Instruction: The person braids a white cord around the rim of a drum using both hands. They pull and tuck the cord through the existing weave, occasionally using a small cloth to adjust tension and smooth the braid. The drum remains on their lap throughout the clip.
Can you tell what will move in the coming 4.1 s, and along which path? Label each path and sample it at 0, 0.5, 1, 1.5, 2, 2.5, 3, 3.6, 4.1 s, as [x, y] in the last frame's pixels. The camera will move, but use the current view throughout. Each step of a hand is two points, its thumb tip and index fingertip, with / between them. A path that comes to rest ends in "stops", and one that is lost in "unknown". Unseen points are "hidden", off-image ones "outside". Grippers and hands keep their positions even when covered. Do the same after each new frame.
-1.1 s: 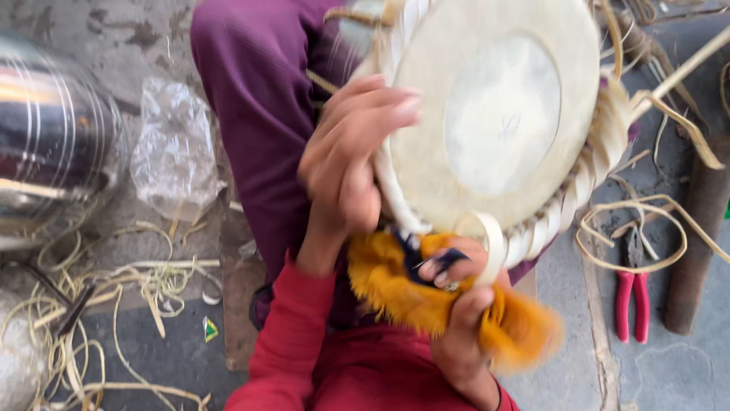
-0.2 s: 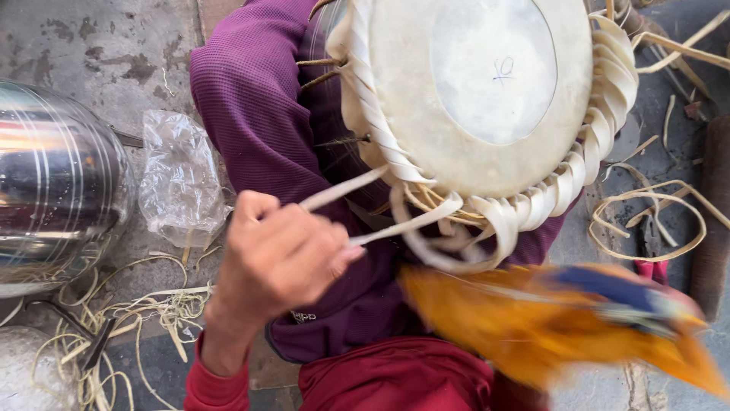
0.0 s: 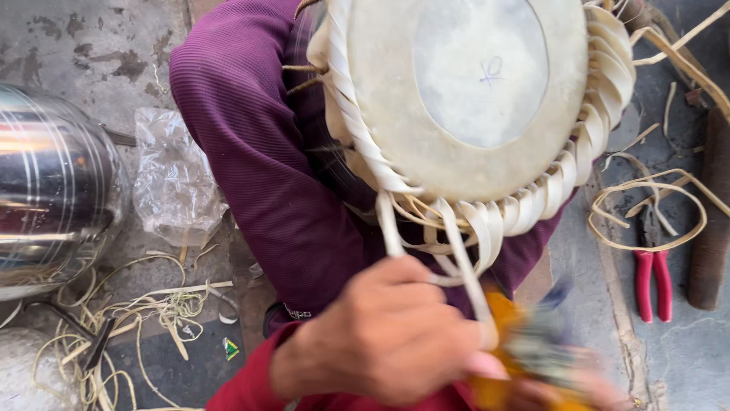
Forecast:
drum with cream skin head: [462, 86] [469, 114] [463, 120] [495, 139] [476, 106] [407, 88] [404, 88] [401, 91] [391, 85]
white rawhide cord: [465, 268] [476, 307] [437, 249] [522, 238] [538, 261] [453, 234] [430, 229] [450, 225] [472, 213]
small yellow cloth: [525, 348] [381, 278] [411, 299] [459, 313] [460, 279] [452, 279] [473, 298] [524, 260] [518, 252]
left hand: [472, 364]/[452, 340] [455, 377]/[454, 359] [356, 163]/[413, 144] [422, 165]/[420, 167] [355, 93]/[370, 107] [472, 225]/[437, 199] [429, 238]/[423, 207] [449, 221]/[449, 208] [470, 216]/[465, 202]
right hand: [458, 302]/[486, 303] [389, 300]/[397, 285] [406, 285]/[394, 280] [503, 279]/[478, 305] [503, 274]/[476, 272] [419, 273]/[433, 246] [459, 256]/[475, 232] [479, 220]/[491, 221] [498, 210]/[506, 196]

